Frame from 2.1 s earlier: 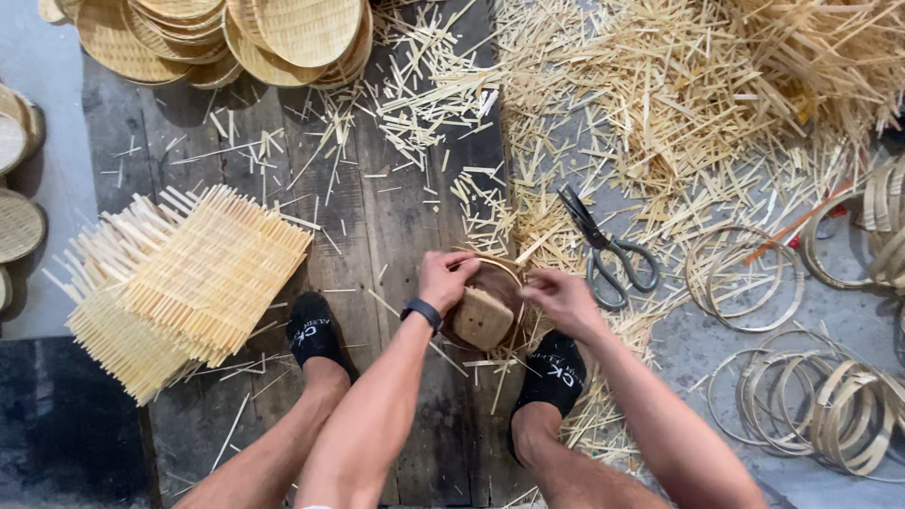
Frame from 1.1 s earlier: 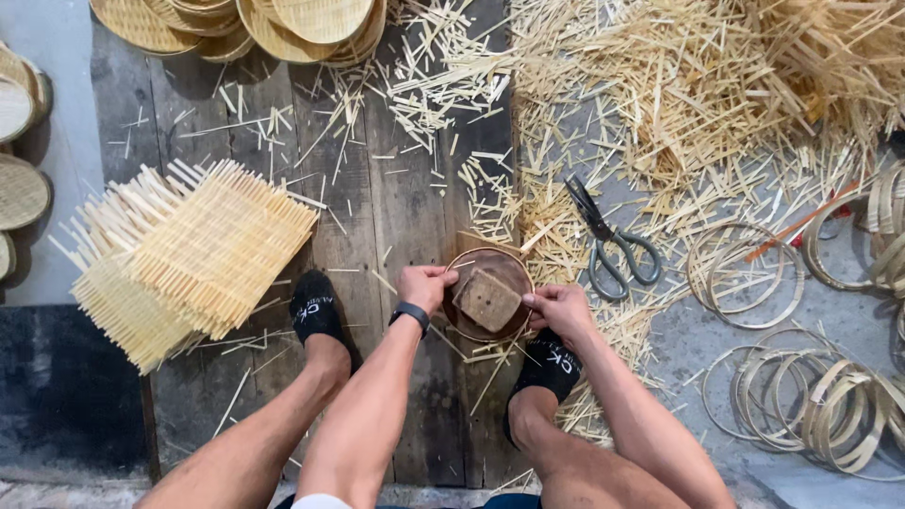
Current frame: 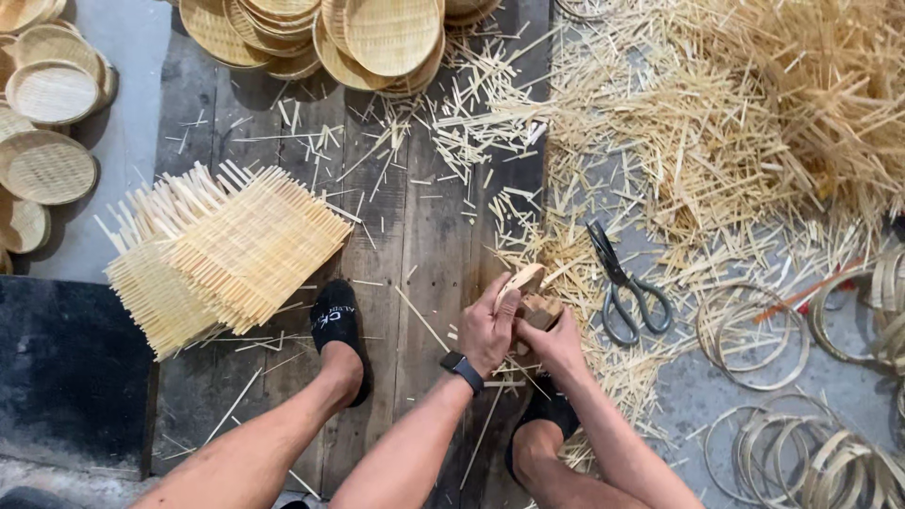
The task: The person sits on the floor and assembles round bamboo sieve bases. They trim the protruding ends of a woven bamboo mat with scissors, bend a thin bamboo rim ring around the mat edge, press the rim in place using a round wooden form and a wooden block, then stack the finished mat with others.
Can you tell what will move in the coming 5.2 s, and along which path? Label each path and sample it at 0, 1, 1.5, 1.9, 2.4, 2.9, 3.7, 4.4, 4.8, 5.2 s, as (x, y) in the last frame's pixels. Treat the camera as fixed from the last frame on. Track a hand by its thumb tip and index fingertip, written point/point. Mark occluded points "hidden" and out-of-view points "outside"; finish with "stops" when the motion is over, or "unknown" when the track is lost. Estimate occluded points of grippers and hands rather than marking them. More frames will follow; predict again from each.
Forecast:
round dark wooden form with block handle: (530, 304) (533, 318) (493, 307) (487, 305) (486, 313) hidden hidden hidden hidden hidden
round rimmed woven bamboo tray: (519, 284) (391, 28) stops
woven bamboo mat: (262, 247) (262, 247) (262, 247) (261, 234) (443, 237) (493, 308) (472, 319) (495, 310) stops
thin bamboo rim ring: (754, 336) (754, 336) (754, 336) (754, 336) (754, 336) (754, 336) (754, 336) (515, 316) (537, 327) (527, 331)
left hand: (514, 293)/(507, 273) (489, 286)/(489, 286) (427, 277)/(415, 258) (298, 271)/(286, 260) (422, 303)/(431, 285) (446, 306)/(436, 292) (429, 319)/(421, 306) (486, 260)/(505, 277) (482, 278)/(504, 293) (495, 292)/(476, 319)
right hand: (515, 322)/(532, 306) (557, 326)/(545, 305) (527, 316)/(523, 316) (526, 317)/(516, 324) (577, 300)/(552, 299) (535, 322)/(537, 310) (641, 319)/(653, 318) (613, 388)/(594, 366) (605, 285)/(592, 314) (559, 285)/(587, 319)

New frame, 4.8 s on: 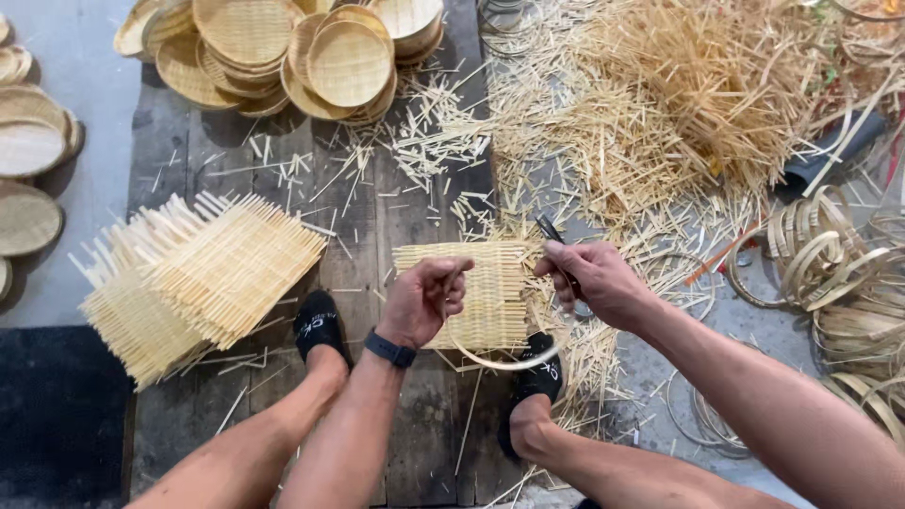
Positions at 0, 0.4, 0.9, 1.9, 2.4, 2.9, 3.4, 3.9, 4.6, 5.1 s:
woven bamboo mat: (467, 294) (467, 294) (467, 294) (467, 294) (467, 294) (467, 294) (467, 294) (474, 289) (468, 305) (490, 276)
thin bamboo rim ring: (503, 314) (496, 320) (480, 260) (469, 295) (463, 307) (466, 301) (470, 306) (483, 310) (475, 333) (487, 283)
left hand: (448, 257)/(468, 268) (461, 270)/(447, 296) (400, 251)/(414, 274) (418, 276)/(415, 266) (419, 300)/(415, 295) (421, 295)/(417, 286) (425, 286)/(419, 288) (459, 263)/(460, 258) (458, 267)/(453, 275) (467, 298)/(464, 286)
right hand: (548, 247)/(543, 275) (513, 255)/(539, 281) (537, 246)/(509, 261) (503, 281)/(508, 271) (504, 293)/(509, 285) (504, 288)/(509, 283) (507, 290)/(511, 286) (444, 354)/(446, 297) (474, 273)/(475, 279) (616, 274)/(624, 262)

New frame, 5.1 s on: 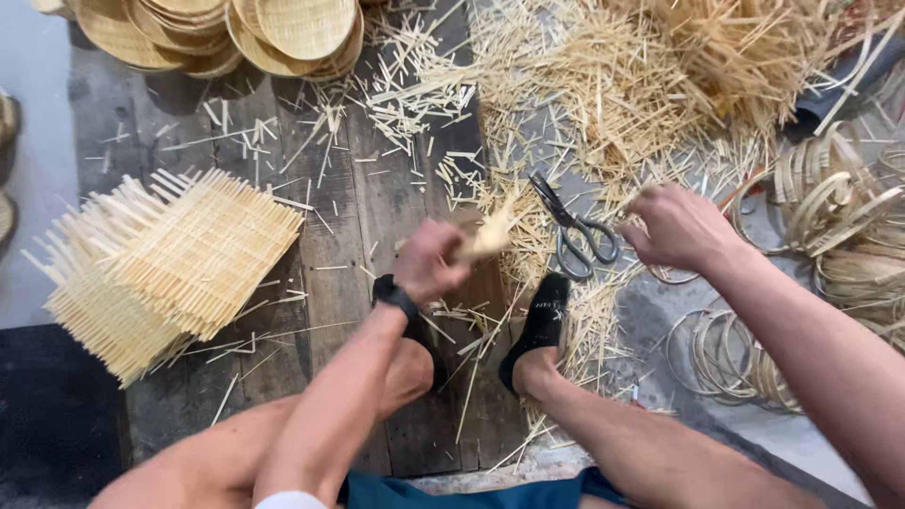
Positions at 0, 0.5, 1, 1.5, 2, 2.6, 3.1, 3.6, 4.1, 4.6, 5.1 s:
round dark wooden form with block handle: hidden (445, 262) (456, 264) (458, 269) (464, 256) (463, 260) (464, 266) (468, 270) (459, 273) stops
large dark metal scissors: (566, 222) (561, 224) (565, 262) (521, 293) (535, 277) (540, 262) (535, 257) (518, 253) stops
woven bamboo mat: (482, 240) (450, 260) (459, 265) (458, 266) (464, 256) (463, 258) (464, 264) (467, 267) (458, 269) stops
thin bamboo rim ring: (479, 245) (445, 264) (455, 268) (457, 271) (463, 258) (462, 260) (464, 266) (468, 270) (457, 273) stops
left hand: (459, 264)/(455, 252) (465, 288)/(420, 239) (472, 296)/(454, 234) (474, 309)/(471, 260) (495, 278)/(461, 238) (487, 286)/(466, 241) (468, 297)/(477, 254) (462, 301)/(467, 244) (455, 304)/(461, 246) (468, 301)/(449, 244) (481, 289)/(432, 245)
right hand: (617, 230)/(625, 216) (563, 267)/(587, 236) (558, 295)/(562, 281) (506, 291)/(512, 305) (534, 300)/(567, 287) (547, 269)/(565, 264) (544, 273)/(566, 257) (538, 267)/(559, 250) (544, 260)/(553, 252) (544, 264)/(556, 252) (549, 266)/(558, 258)

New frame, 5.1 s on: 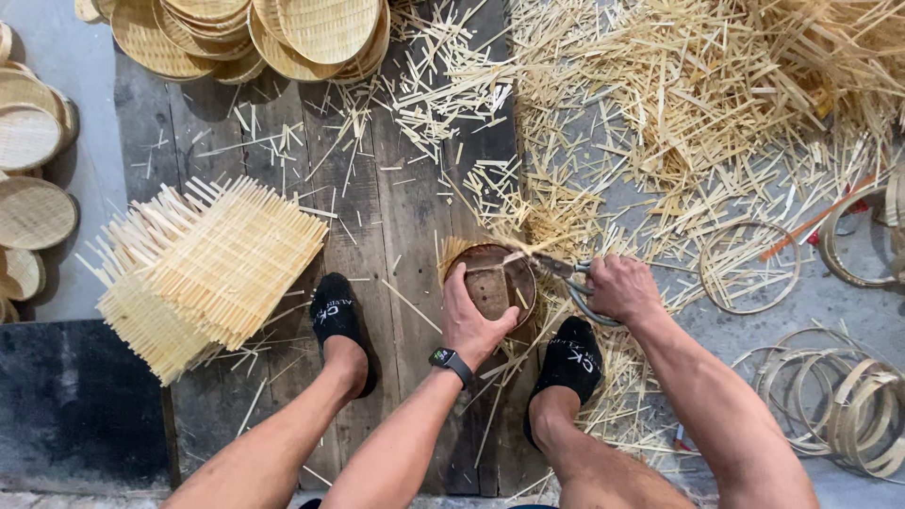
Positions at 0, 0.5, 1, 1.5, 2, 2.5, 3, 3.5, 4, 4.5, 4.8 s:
round dark wooden form with block handle: (489, 287) (487, 284) (491, 287) (492, 287) (489, 291) (486, 296) (504, 301) (499, 299) (499, 281) (519, 297) (531, 300)
large dark metal scissors: (563, 269) (567, 272) (567, 269) (548, 268) (554, 268) (635, 240) (627, 233) stops
woven bamboo mat: (489, 286) (487, 283) (490, 288) (492, 287) (489, 291) (487, 295) (505, 301) (499, 299) (498, 280) (504, 274) (485, 288)
thin bamboo rim ring: (489, 287) (487, 284) (490, 288) (492, 287) (488, 291) (487, 295) (505, 301) (499, 299) (498, 280) (504, 274) (485, 288)
left hand: (513, 310)/(461, 259) (502, 309)/(463, 250) (494, 314)/(486, 259) (516, 316)/(498, 262) (496, 330)/(509, 280) (465, 252)/(463, 256) (486, 252)/(480, 246) (461, 289)/(455, 284) (481, 314)/(486, 313) (501, 283)/(496, 267) (467, 249)/(470, 251)
right hand: (593, 280)/(604, 271) (590, 285)/(601, 271) (579, 285)/(600, 266) (570, 285)/(595, 262) (577, 286)/(600, 272) (607, 277)/(620, 264) (535, 290)/(540, 292) (536, 307)/(536, 310) (529, 309)/(526, 315) (513, 302)/(528, 280) (548, 296)/(543, 274)

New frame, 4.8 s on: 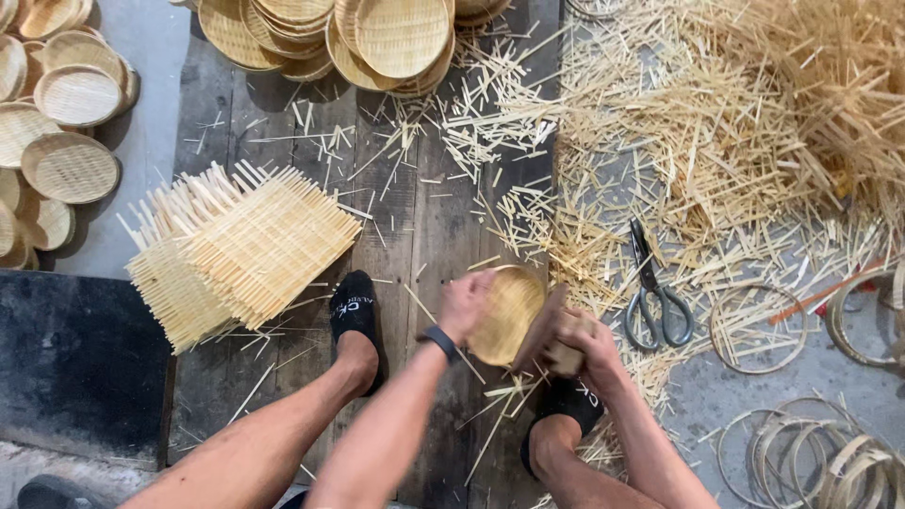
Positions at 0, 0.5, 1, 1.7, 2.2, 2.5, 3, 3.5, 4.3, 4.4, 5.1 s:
round dark wooden form with block handle: (547, 332) (553, 331) (508, 309) (501, 305) (500, 311) (500, 311) (500, 311) hidden hidden hidden hidden
woven bamboo mat: (505, 314) (381, 37) stops
thin bamboo rim ring: (505, 314) (381, 37) stops
woven bamboo mat: hidden hidden hidden (276, 231) (328, 197) (449, 250) (449, 250) (501, 300) (503, 317) (504, 316) (492, 319)
woven bamboo mat: (271, 246) (271, 246) (271, 246) (271, 228) (298, 182) (402, 202) (292, 237) (300, 256) stops
left hand: (491, 274)/(491, 276) (462, 226)/(470, 240) (430, 271)/(420, 253) (304, 276)/(281, 249) (304, 233)/(311, 211) (364, 244)/(372, 222) (337, 278)/(332, 258) (478, 341)/(491, 325) (460, 317)/(440, 281) (480, 334)/(490, 291) (473, 371)/(495, 328)
right hand: (563, 331)/(559, 309) (575, 329)/(568, 311) (539, 311)/(533, 305) (536, 317)/(528, 306) (592, 299)/(575, 294) (602, 304)/(576, 301) (587, 295)/(566, 294) (574, 306)/(558, 297) (546, 320)/(549, 308) (547, 321)/(549, 311) (538, 328)/(542, 317)

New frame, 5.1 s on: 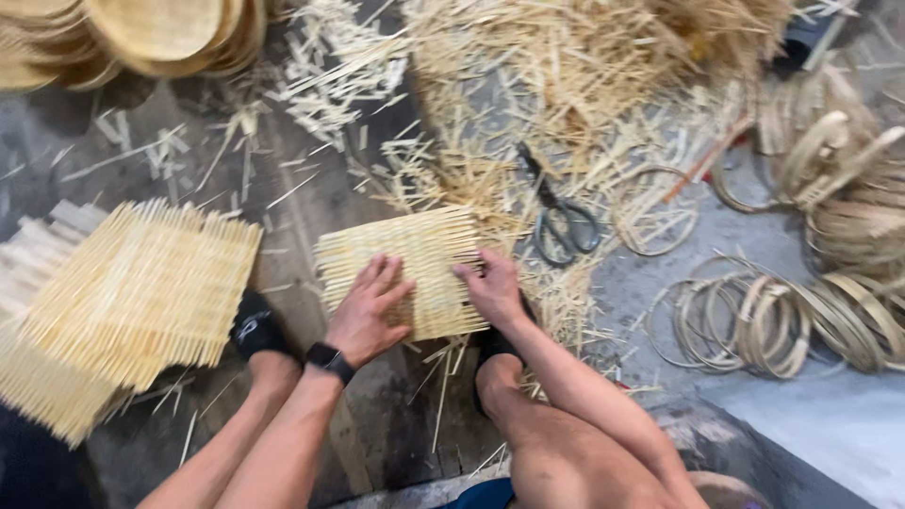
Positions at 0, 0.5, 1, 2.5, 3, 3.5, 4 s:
thin bamboo rim ring: (653, 211) (653, 211) hidden (389, 233) (419, 263) (420, 276) (427, 288)
left hand: (405, 332)/(412, 284) (403, 340)/(413, 291) (413, 244)/(404, 230) (288, 219)/(313, 220) (327, 226)/(354, 254) (345, 228)/(360, 251) (364, 223)/(367, 252)
right hand: (456, 269)/(457, 257) (508, 254)/(513, 244) (601, 255)/(587, 250) (461, 182)/(440, 202) (461, 184)/(460, 216) (450, 201)/(446, 235) (445, 214)/(461, 244)

